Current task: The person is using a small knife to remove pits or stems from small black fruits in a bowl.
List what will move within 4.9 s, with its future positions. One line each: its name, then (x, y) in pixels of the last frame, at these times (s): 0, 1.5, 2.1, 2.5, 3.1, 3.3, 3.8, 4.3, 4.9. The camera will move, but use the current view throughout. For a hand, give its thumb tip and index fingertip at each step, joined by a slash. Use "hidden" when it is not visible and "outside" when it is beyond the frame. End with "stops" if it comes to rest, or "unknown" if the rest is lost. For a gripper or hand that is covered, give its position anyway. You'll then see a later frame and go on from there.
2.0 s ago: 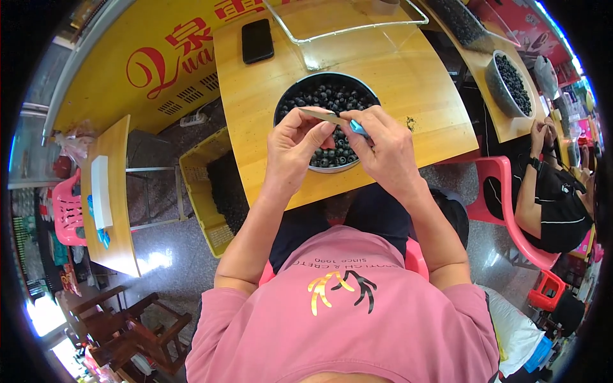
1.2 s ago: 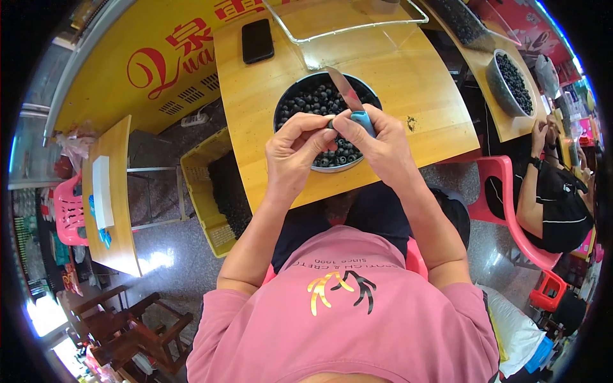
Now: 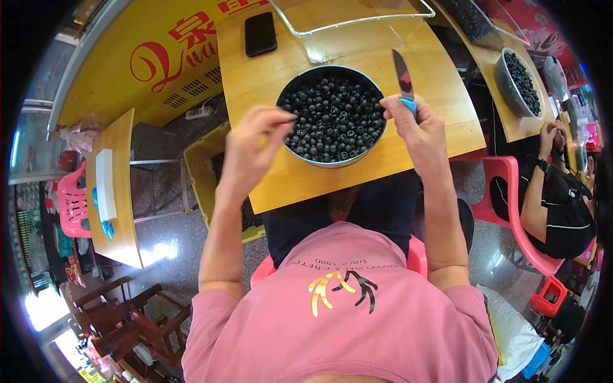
small knife with blue handle: (407, 90) (374, 100) (371, 100) (373, 101) (340, 115) (339, 117) (349, 102) (384, 94) (411, 101)
small black fruit: hidden (342, 121) (338, 121) (335, 119) (327, 111) (326, 112) (324, 122) (251, 127) hidden
left hand: (283, 128)/(284, 118) (337, 131)/(339, 116) (334, 131)/(337, 117) (333, 127)/(334, 117) (324, 119)/(323, 114) (322, 120)/(321, 115) (318, 128)/(324, 118) (251, 139)/(248, 128) (312, 138)/(312, 127)
right hand: (392, 101)/(385, 101) (356, 114)/(351, 116) (350, 116)/(347, 119) (352, 117)/(345, 116) (347, 123)/(346, 112) (347, 123)/(345, 111) (337, 120)/(330, 113) (368, 105)/(355, 103) (400, 109)/(386, 105)

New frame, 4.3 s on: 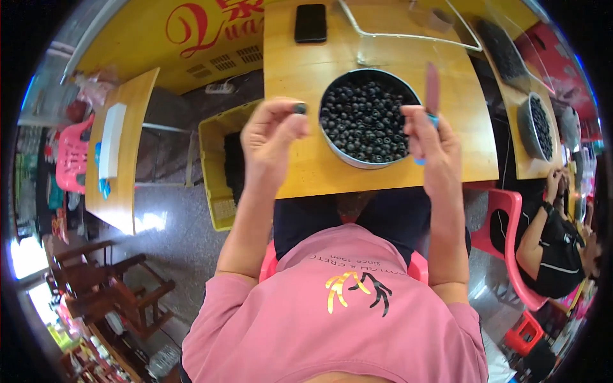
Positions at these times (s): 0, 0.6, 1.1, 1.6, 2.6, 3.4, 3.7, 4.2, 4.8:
small knife with blue handle: (432, 109) (450, 121) (421, 120) (421, 112) (404, 109) (386, 124) (383, 122) (382, 122) (398, 108)
small black fruit: hidden hidden (382, 122) (392, 120) (378, 115) (379, 114) (369, 115) (372, 111) (386, 136)
left hand: (298, 120)/(297, 108) (351, 134)/(354, 123) (380, 129)/(381, 114) (387, 128)/(391, 112) (372, 121)/(374, 111) (374, 118)/(373, 112) (366, 121)/(365, 113) (364, 118)/(367, 109) (381, 136)/(385, 129)
right hand: (416, 115)/(402, 111) (440, 126)/(427, 120) (413, 128)/(402, 124) (401, 123)/(396, 119) (396, 122)/(392, 119) (394, 131)/(393, 116) (388, 132)/(384, 120) (390, 132)/(390, 114) (400, 122)/(398, 110)

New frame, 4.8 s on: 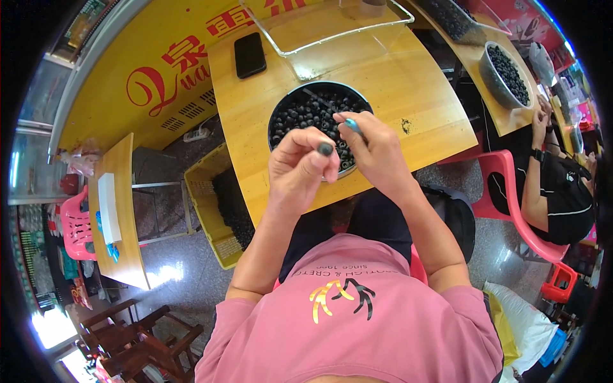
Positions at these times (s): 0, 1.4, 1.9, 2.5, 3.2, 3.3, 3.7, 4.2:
small knife with blue handle: (340, 113) (321, 144) (321, 145) (367, 104) (379, 119) (380, 118) (356, 112) (363, 111)
small black fruit: (325, 148) (306, 137) (306, 141) (224, 172) hidden hidden hidden hidden
small black fruit: hidden hidden hidden hidden hidden (331, 143) (336, 129) (339, 130)
left hand: (319, 151)/(323, 142) (300, 146)/(305, 137) (299, 149)/(307, 140) (226, 179)/(222, 172) (328, 148)/(335, 138) (325, 148)/(333, 136) (335, 141)/(335, 123) (335, 137)/(332, 127)
right hand: (345, 127)/(341, 116) (330, 147)/(325, 136) (332, 148)/(323, 133) (374, 114)/(372, 105) (382, 127)/(380, 117) (381, 129)/(379, 119) (341, 133)/(338, 130) (349, 122)/(344, 125)

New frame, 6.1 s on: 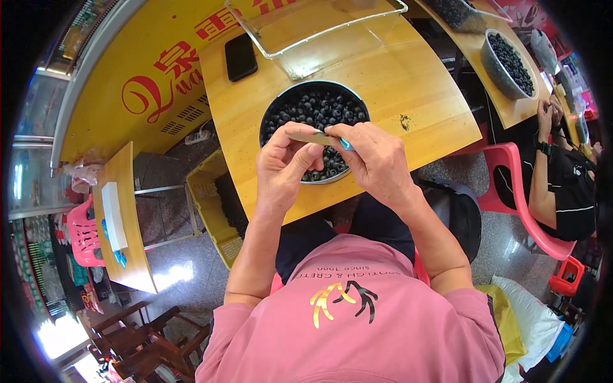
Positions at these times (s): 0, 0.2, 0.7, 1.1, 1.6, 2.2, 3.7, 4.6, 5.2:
small knife with blue handle: (330, 141) (326, 125) (340, 119) (341, 116) (331, 134) (372, 113) (345, 114) stops
small black fruit: (319, 135) (307, 152) (313, 139) (314, 133) (319, 128) (196, 172) hidden hidden hidden
left hand: (317, 145)/(315, 133) (307, 155)/(306, 142) (314, 151)/(313, 134) (315, 143)/(313, 131) (320, 140)/(317, 130) (198, 178)/(195, 170) (313, 139)/(312, 125) (321, 144)/(314, 131) (316, 143)/(314, 134)
right hand: (340, 144)/(337, 130) (339, 135)/(336, 121) (324, 137)/(320, 137) (333, 134)/(332, 133) (341, 139)/(339, 126) (367, 121)/(366, 111) (331, 129)/(324, 126) stops

